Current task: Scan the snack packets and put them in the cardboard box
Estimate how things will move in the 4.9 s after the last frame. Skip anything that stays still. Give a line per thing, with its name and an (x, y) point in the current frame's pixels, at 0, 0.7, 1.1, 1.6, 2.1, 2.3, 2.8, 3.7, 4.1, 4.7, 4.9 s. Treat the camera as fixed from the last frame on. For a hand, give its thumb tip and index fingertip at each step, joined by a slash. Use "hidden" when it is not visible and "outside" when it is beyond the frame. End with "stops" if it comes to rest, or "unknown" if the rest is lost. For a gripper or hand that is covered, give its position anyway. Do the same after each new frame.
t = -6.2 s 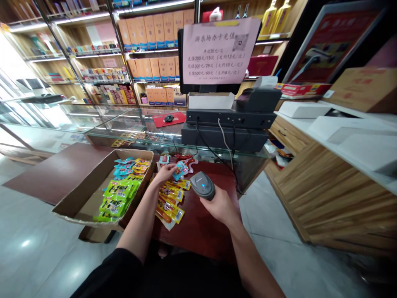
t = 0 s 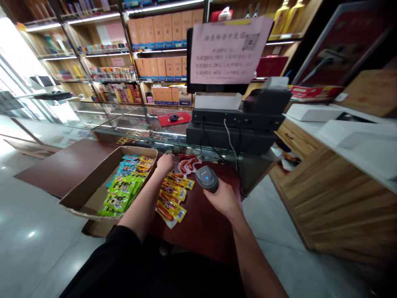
gray barcode scanner: (207, 179) (210, 187) (205, 189) (204, 188) (173, 180) (162, 181) (164, 180) (217, 182) (224, 190) (228, 211) (228, 210)
small yellow snack packet: (170, 164) (177, 162) (182, 174) (181, 173) (137, 154) (138, 159) (147, 161) stops
red curved snack packet: (187, 167) (187, 167) (187, 167) (187, 167) (187, 167) (187, 167) (187, 167) (199, 166) (198, 176) (197, 186) (204, 186)
left hand: (174, 165)/(173, 161) (177, 166)/(177, 160) (182, 174)/(177, 174) (179, 171)/(174, 170) (133, 155)/(128, 155) (132, 160)/(127, 159) (142, 157)/(141, 155) (197, 172)/(196, 171) (198, 186)/(202, 179) (194, 185)/(190, 184) (197, 183)/(195, 182)
right hand: (205, 188)/(206, 180) (209, 198)/(208, 189) (203, 198)/(202, 191) (202, 197)/(201, 189) (170, 192)/(171, 184) (160, 191)/(161, 182) (161, 189)/(161, 180) (217, 191)/(216, 181) (223, 199)/(223, 192) (222, 222)/(221, 214) (223, 221)/(222, 212)

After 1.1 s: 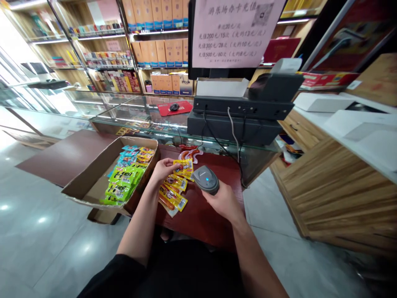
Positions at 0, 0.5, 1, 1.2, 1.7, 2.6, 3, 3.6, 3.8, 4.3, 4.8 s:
gray barcode scanner: (206, 180) (205, 179) (173, 171) (162, 172) (164, 171) (219, 173) (225, 181) (229, 202) (229, 201) (221, 186) (170, 171)
small yellow snack packet: (183, 165) (182, 164) (136, 144) (137, 150) (147, 151) stops
red curved snack packet: (188, 158) (188, 158) (188, 158) (188, 158) (188, 158) (200, 157) (199, 167) (198, 177) (205, 176) (174, 163) (99, 175)
left hand: (183, 164)/(178, 165) (180, 162)/(175, 161) (132, 145)/(127, 145) (132, 150)/(126, 150) (141, 148)/(140, 146) (198, 163)/(197, 162) (199, 177)/(203, 170) (194, 176)/(191, 175) (198, 174)/(195, 173) (165, 161)/(165, 160) (90, 174)/(91, 174)
right hand: (203, 189)/(203, 182) (202, 188)/(202, 179) (170, 182)/(171, 175) (160, 181)/(161, 173) (161, 179)/(161, 171) (219, 182)/(217, 172) (224, 189)/(224, 183) (222, 212)/(222, 204) (224, 211)/(223, 202) (215, 197)/(215, 189) (169, 182)/(170, 172)

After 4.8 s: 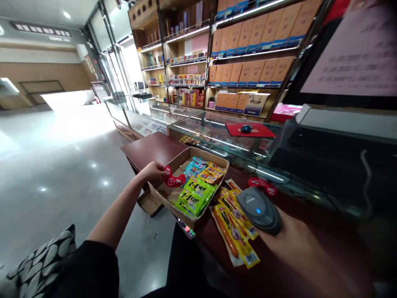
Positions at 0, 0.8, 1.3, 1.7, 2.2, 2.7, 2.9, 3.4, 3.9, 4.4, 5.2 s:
gray barcode scanner: (259, 210) (351, 254) outside (370, 281) (378, 282) (381, 284) (366, 271) (258, 214) (256, 214) (360, 266) (384, 287)
red curved snack packet: (174, 178) (175, 191) stops
red curved snack packet: (270, 210) (270, 210) (273, 211) (274, 199) (297, 214) (300, 215) (265, 191) (176, 180) (176, 187) stops
red curved snack packet: (262, 185) (262, 185) (262, 185) (262, 185) (262, 185) (262, 185) (262, 185) (262, 185) (262, 185) (262, 185) (284, 203)
left hand: (170, 176)/(169, 175) (255, 196)/(253, 191) (268, 219)/(271, 209) (275, 207)/(275, 200) (304, 221)/(290, 216) (305, 222)/(291, 216) (273, 198)/(262, 195) (177, 175)/(175, 174) (197, 171)/(195, 166) (274, 194)/(270, 189) (290, 204)/(280, 194)
right hand: (256, 224)/(256, 211) (348, 271)/(346, 257) outside outside/(366, 286) outside/(368, 283) outside/(372, 289) (360, 287)/(356, 275) (257, 228)/(253, 213) (257, 229)/(255, 213) (367, 289)/(360, 271) outside/(386, 297)

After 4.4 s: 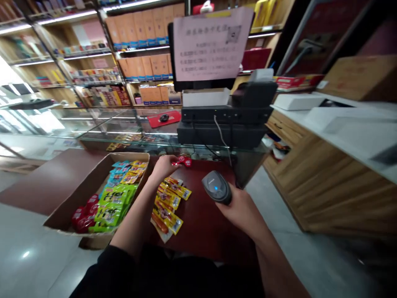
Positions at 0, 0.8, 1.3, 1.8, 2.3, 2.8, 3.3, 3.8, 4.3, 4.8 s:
gray barcode scanner: (216, 187) (229, 191) (227, 188) (229, 189) (210, 183) (152, 190) (160, 184) (202, 190) (216, 192) (227, 202)
red curved snack packet: (182, 161) (194, 168) (201, 168) (206, 171) (178, 167) (86, 192) (91, 196) (95, 200) stops
long yellow sausage packet: (169, 218) (169, 218) (169, 218) (169, 218) (169, 218) (169, 218) (169, 218) (170, 220) (193, 193) (194, 192)
long yellow sausage packet: (161, 226) (161, 226) (161, 226) (161, 226) (161, 226) (161, 226) (161, 226) (163, 227) (193, 201) (186, 195)
long yellow sausage packet: hidden hidden hidden hidden hidden hidden hidden (172, 200) (190, 180) (186, 177)
long yellow sausage packet: hidden hidden hidden hidden hidden hidden hidden (176, 189) (188, 172) (188, 169)
long yellow sausage packet: hidden hidden hidden hidden hidden hidden hidden (171, 207) (189, 185) (185, 183)
long yellow sausage packet: hidden hidden hidden hidden hidden hidden hidden (169, 177) (174, 168) (177, 166)
left hand: (180, 166)/(179, 163) (196, 167)/(190, 162) (202, 172)/(197, 169) (206, 174)/(201, 171) (174, 170)/(171, 165) (77, 194)/(79, 191) (101, 184)/(99, 178) (173, 205)/(172, 187) (193, 184)/(188, 172) (190, 193)/(190, 188)
right hand: (219, 198)/(217, 190) (231, 201)/(231, 196) (227, 199)/(226, 193) (228, 198)/(228, 193) (211, 194)/(211, 186) (153, 202)/(153, 191) (159, 197)/(163, 188) (206, 201)/(205, 194) (220, 204)/(219, 195) (226, 213)/(224, 205)

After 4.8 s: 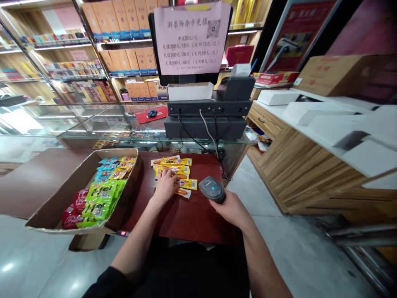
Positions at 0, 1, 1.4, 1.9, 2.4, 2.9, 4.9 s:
gray barcode scanner: (212, 189) (212, 189) (196, 185) (167, 183) (190, 183) (213, 192) hidden
long yellow sausage packet: (183, 183) (181, 174) (137, 166) (77, 194) (72, 197) stops
long yellow sausage packet: (181, 192) (181, 192) (181, 192) (181, 192) (181, 192) (176, 190) (73, 201)
left hand: (178, 185)/(179, 180) (177, 178)/(177, 173) (131, 171)/(131, 165) (69, 189)/(71, 183) (143, 179)/(146, 173) (165, 190)/(171, 186) (57, 191)/(57, 189)
right hand: (211, 199)/(209, 192) (210, 201)/(208, 193) (195, 195)/(194, 189) (168, 192)/(169, 187) (192, 193)/(190, 186) (215, 203)/(212, 194) unknown

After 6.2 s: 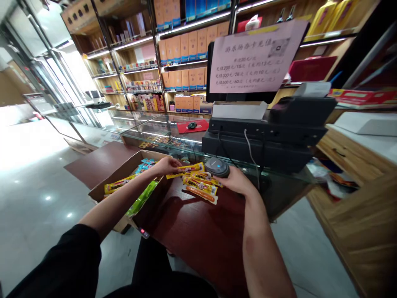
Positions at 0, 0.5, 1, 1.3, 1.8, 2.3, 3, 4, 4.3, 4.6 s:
gray barcode scanner: (217, 167) (204, 170) (203, 171) (196, 174) (216, 167) (224, 168) (214, 169) (200, 174) (196, 175) (206, 172)
long yellow sausage packet: (185, 170) (177, 167) (132, 171) (119, 184) (119, 184) (119, 184) hidden hidden hidden hidden
long yellow sausage packet: (203, 178) (203, 178) (203, 178) (203, 178) (203, 178) (209, 178) (184, 169) (125, 173) (121, 184) (121, 184)
left hand: (183, 172)/(182, 170) (172, 169)/(172, 166) (133, 170)/(133, 168) (114, 180)/(115, 177) (168, 171)/(168, 169) (209, 179)/(209, 175) (190, 169)/(188, 166) (128, 172)/(129, 168) (121, 174)/(124, 171) (153, 168)/(155, 166)
right hand: (214, 177)/(214, 168) (203, 181)/(202, 175) (201, 181)/(200, 174) (195, 184)/(194, 178) (213, 178)/(212, 169) (224, 178)/(223, 172) (212, 178)/(211, 170) (199, 184)/(197, 176) (195, 186)/(194, 178) (205, 182)/(204, 173)

